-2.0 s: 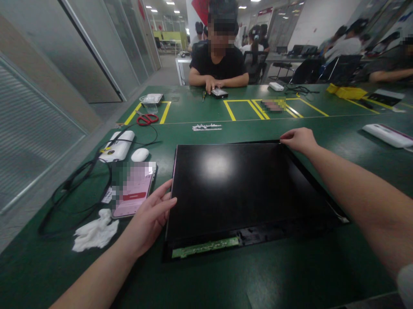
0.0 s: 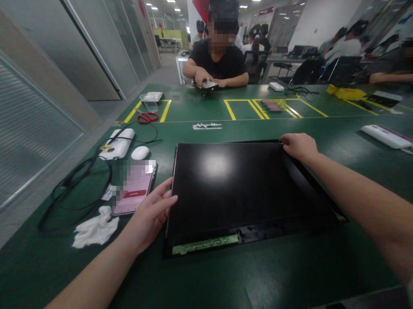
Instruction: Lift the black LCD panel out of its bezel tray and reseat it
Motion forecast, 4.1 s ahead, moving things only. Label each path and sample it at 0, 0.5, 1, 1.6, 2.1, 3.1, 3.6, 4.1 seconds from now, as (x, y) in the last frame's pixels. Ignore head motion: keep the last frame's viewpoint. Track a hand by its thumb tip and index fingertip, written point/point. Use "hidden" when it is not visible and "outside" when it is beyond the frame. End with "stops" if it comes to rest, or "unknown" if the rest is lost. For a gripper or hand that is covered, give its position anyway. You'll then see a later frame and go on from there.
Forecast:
black LCD panel: (243, 184) (244, 184) (244, 184) (243, 184) (241, 184) (266, 161) (319, 140) (354, 148)
left hand: (182, 198)/(182, 177) (182, 199)/(181, 175) (184, 200)/(183, 177) (184, 199)/(183, 179) (187, 202)/(180, 175) (167, 196)/(158, 160) (171, 191)/(170, 167) (191, 214)/(195, 187)
right hand: (285, 146)/(278, 143) (283, 146)/(280, 145) (283, 147)/(281, 146) (286, 146)/(283, 145) (299, 167)/(297, 163) (350, 162)/(324, 155) (376, 155)/(354, 134) (378, 159)/(369, 149)

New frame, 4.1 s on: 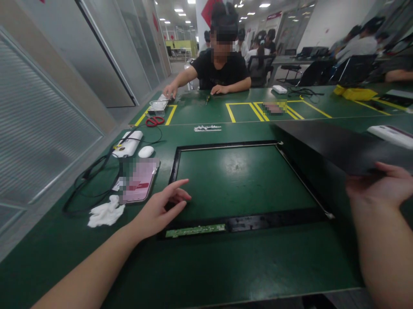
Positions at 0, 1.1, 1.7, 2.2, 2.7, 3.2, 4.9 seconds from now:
black LCD panel: (345, 148) (325, 148) (326, 144) (261, 167) (235, 174) (217, 174) (232, 178)
left hand: (185, 205)/(190, 182) (183, 204)/(193, 204) (175, 186)/(178, 176) (159, 174)/(176, 171) (162, 181)/(167, 168) (153, 177)/(157, 164) (183, 188)/(179, 174)
right hand: (368, 158)/(361, 149) (342, 168)/(350, 162) (354, 161)/(363, 158) (341, 172)/(349, 170) (307, 168)/(304, 159) (308, 168)/(304, 160) (298, 170)/(296, 171)

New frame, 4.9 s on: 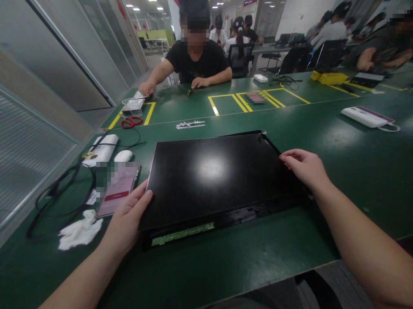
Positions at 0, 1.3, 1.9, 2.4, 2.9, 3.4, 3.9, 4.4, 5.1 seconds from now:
black LCD panel: (218, 174) (219, 174) (219, 174) (218, 174) (219, 174) (222, 174) (226, 174) (227, 173) (229, 173)
left hand: (165, 192)/(162, 177) (161, 199)/(163, 178) (162, 200)/(164, 177) (164, 197)/(165, 178) (165, 199)/(165, 177) (162, 195)/(162, 180) (166, 199)/(166, 185) stops
right hand: (282, 158)/(280, 159) (282, 161)/(278, 160) (281, 159)/(279, 161) (290, 147)/(280, 158) (281, 157)/(279, 160) (282, 159)/(281, 162) stops

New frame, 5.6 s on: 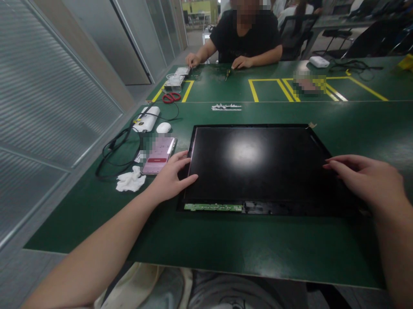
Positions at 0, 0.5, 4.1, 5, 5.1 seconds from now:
left hand: (198, 176)/(196, 162) (197, 175)/(195, 162) (198, 178)/(200, 161) (203, 199)/(208, 190) (202, 198)/(208, 189)

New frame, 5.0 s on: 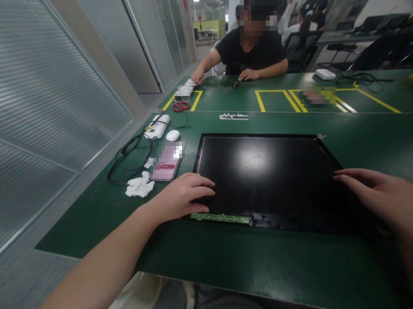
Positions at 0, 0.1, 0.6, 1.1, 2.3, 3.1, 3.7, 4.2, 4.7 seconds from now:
black LCD panel: (268, 174) (268, 174) (268, 174) (265, 174) stops
left hand: (210, 208)/(216, 198) (209, 207)/(216, 198) (208, 195)/(213, 183) (198, 181)/(202, 170) (204, 178)/(194, 161) (200, 180)/(203, 166) (211, 180)/(206, 171) (212, 185)/(204, 173) (210, 186)/(202, 175)
right hand: (339, 177)/(338, 176) (339, 177)/(338, 176) (341, 176)/(338, 176) (335, 176)/(334, 170) (330, 179)/(326, 172) stops

